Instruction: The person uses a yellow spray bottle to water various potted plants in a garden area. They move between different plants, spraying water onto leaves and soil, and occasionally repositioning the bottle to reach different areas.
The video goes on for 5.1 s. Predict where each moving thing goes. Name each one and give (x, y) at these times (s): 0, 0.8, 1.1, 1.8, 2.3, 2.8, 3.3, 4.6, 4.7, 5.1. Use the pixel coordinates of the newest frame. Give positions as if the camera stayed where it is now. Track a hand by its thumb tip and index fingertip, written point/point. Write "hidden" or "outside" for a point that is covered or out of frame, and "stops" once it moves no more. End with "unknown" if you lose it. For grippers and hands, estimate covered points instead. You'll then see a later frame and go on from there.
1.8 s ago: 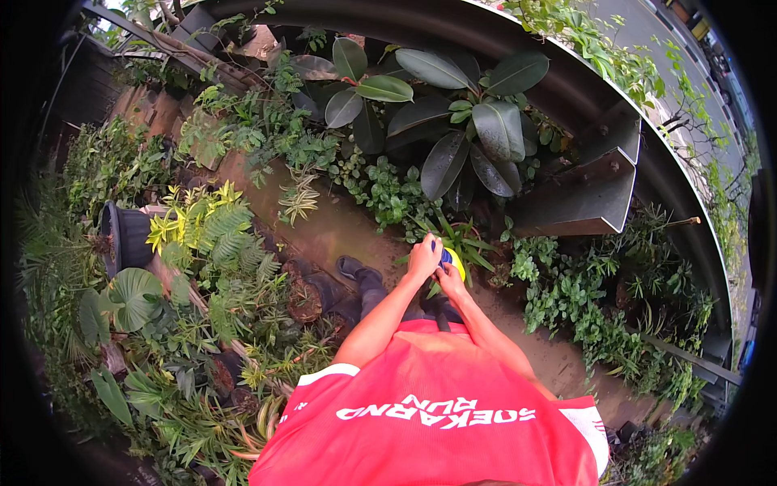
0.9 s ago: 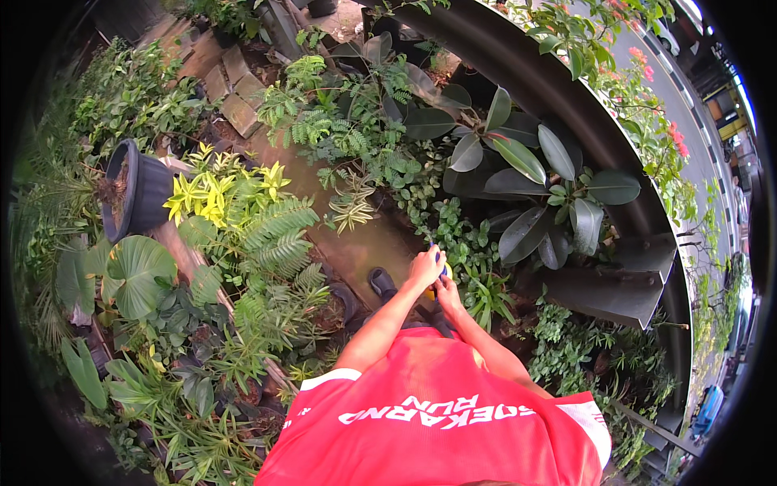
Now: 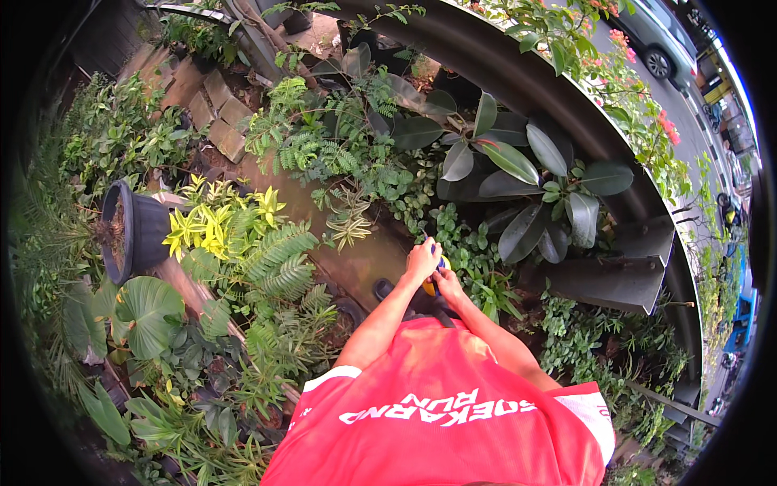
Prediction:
yellow spray bottle with blue top: (438, 269) (435, 254) (439, 252) (431, 237) (440, 244) (446, 242) (448, 246) (451, 259) stops
left hand: (439, 244)/(434, 247) (433, 234)/(427, 238) (440, 230)/(433, 234) (433, 213)/(427, 218) (438, 224)/(432, 228) (447, 221)/(440, 226) (451, 200)/(445, 206) (445, 241)/(439, 242) stops
right hand: (432, 270)/(429, 277) (425, 262)/(423, 268) (428, 255)/(425, 259) (424, 242)/(420, 245) (432, 252)/(428, 257) (438, 249)/(433, 253) (440, 252)/(436, 258) (442, 265)/(439, 271) stops

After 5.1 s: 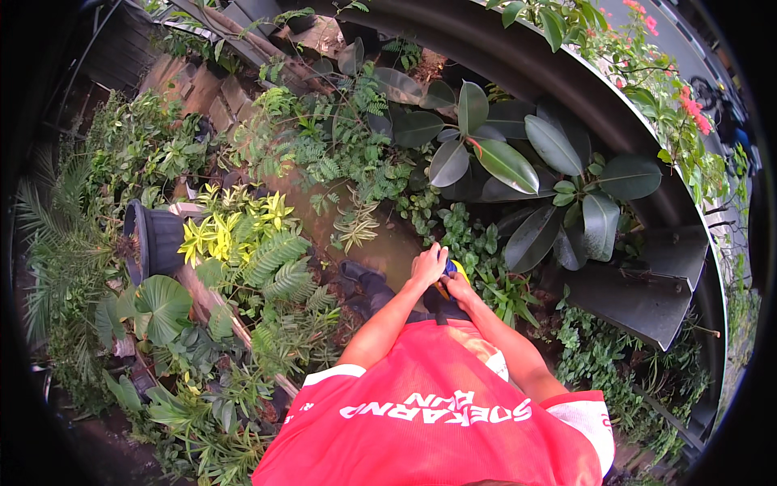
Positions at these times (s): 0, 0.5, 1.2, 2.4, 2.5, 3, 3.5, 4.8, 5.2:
yellow spray bottle with blue top: (450, 269) (450, 268) (452, 268) (458, 275) (459, 277) (455, 274) (452, 272) (438, 259) (435, 246)
left hand: (445, 248)/(438, 253) (443, 248)/(438, 251) (444, 248)/(438, 250) (450, 254)/(445, 257) (452, 256)/(446, 259) (447, 254)/(441, 258) (446, 253)/(439, 256) (433, 241)/(428, 244) (428, 232)/(422, 233)
right hand: (440, 275)/(438, 281) (439, 274)/(438, 278) (440, 273)/(438, 279) (447, 279)/(445, 285) (447, 281)/(445, 286) (444, 279)/(441, 283) (441, 278)/(439, 282) (432, 268)/(429, 268) (428, 258)/(425, 256)

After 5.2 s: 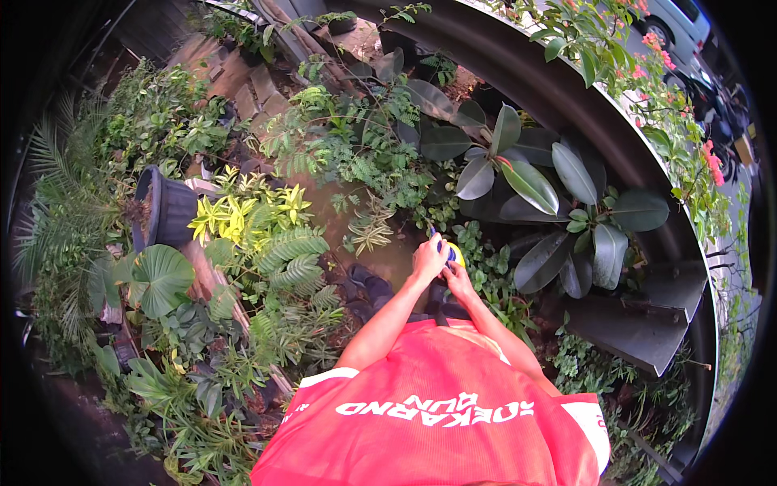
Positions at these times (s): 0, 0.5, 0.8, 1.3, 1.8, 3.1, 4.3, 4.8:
yellow spray bottle with blue top: (450, 256) (448, 249) (453, 253) (470, 260) (462, 263) (456, 264) (479, 273) (471, 280)
left hand: (446, 241)/(440, 243) (446, 235)/(440, 236) (447, 237)/(441, 239) (467, 243)/(460, 244) (460, 243)/(454, 244) (450, 245)/(445, 247) (478, 255)/(471, 255) (470, 261)/(464, 261)
right hand: (442, 268)/(438, 266) (441, 262)/(436, 258) (442, 263)/(439, 263) (458, 268)/(454, 269) (453, 268)/(450, 267) (450, 270)/(447, 273) (467, 277)/(464, 279) (462, 282)/(460, 286)

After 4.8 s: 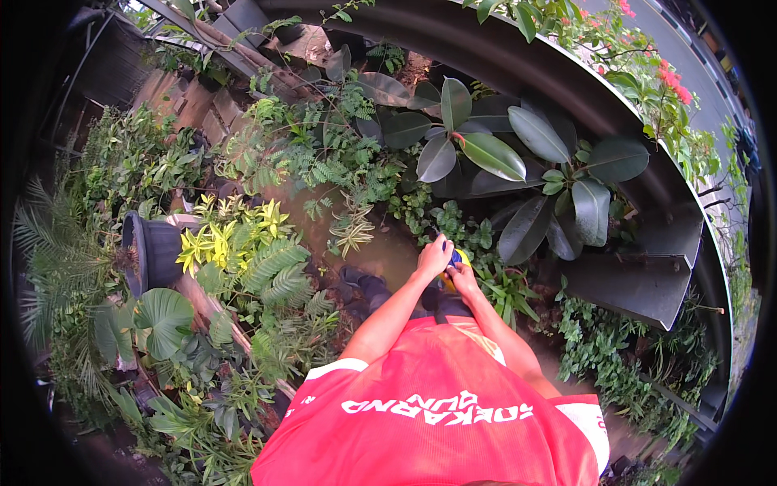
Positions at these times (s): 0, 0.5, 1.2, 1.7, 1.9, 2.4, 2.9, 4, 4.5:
yellow spray bottle with blue top: (455, 261) (446, 252) (425, 242) (391, 226) (379, 219) (362, 217) (358, 206) (368, 210) (372, 215)
left hand: (450, 242)/(444, 244) (438, 236)/(433, 238) (420, 225)/(414, 227) (390, 202)/(386, 205) (377, 192)/(373, 195) (365, 191)/(362, 195) (353, 165)/(351, 173) (364, 171)/(364, 178) (368, 184)/(369, 188)
right hand: (447, 265)/(445, 269) (439, 259)/(437, 261) (419, 252)/(417, 254) (388, 231)/(384, 237) (378, 222)/(373, 226) (366, 221)/(361, 226) (365, 211)/(363, 217) (368, 207)/(365, 212) (373, 217)/(370, 223)

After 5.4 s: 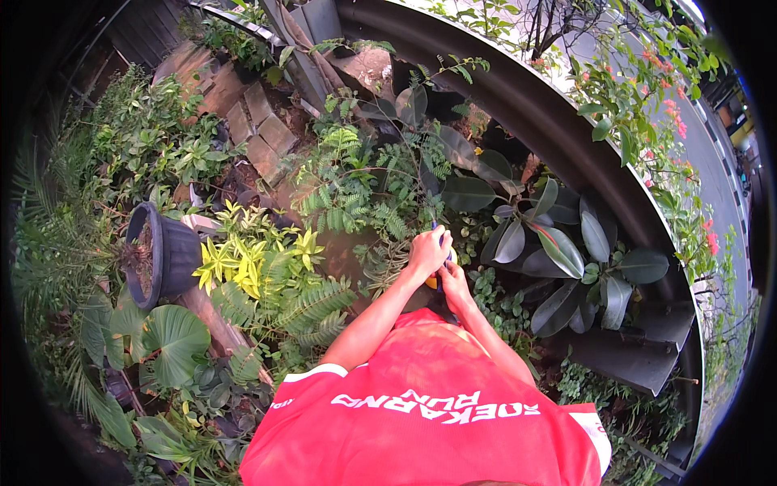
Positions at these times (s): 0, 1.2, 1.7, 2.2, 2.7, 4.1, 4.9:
yellow spray bottle with blue top: (442, 264) (434, 265) (431, 278) (433, 274) (433, 265) (430, 266) (428, 279)
left hand: (449, 233)/(442, 238) (438, 235)/(433, 240) (434, 241)/(429, 246) (433, 241)/(428, 246) (433, 237)/(428, 244) (430, 235)/(425, 240) (429, 242)/(423, 248)

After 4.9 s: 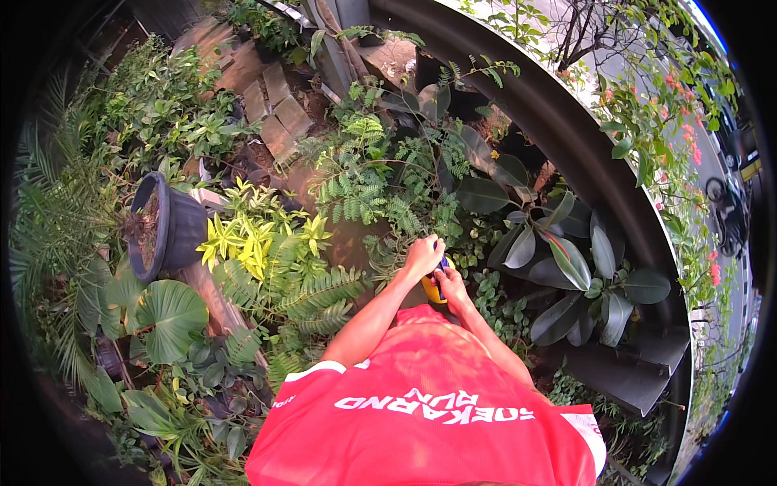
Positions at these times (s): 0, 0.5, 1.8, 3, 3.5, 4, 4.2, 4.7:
yellow spray bottle with blue top: (437, 276) (453, 273) (462, 281) (460, 277) (460, 284) (463, 282) (461, 281) (468, 287)
left hand: (441, 239)/(435, 245) (459, 245)/(453, 247) (471, 254)/(463, 258) (466, 249)/(459, 253) (470, 253)/(463, 255) (474, 252)/(465, 255) (477, 251)/(469, 254) (488, 257)/(481, 258)
right hand: (436, 270)/(431, 275) (448, 273)/(443, 277) (457, 282)/(453, 284) (456, 277)/(451, 281) (459, 279)/(454, 283) (461, 279)/(456, 283) (462, 277)/(457, 280) (469, 281)/(463, 283)

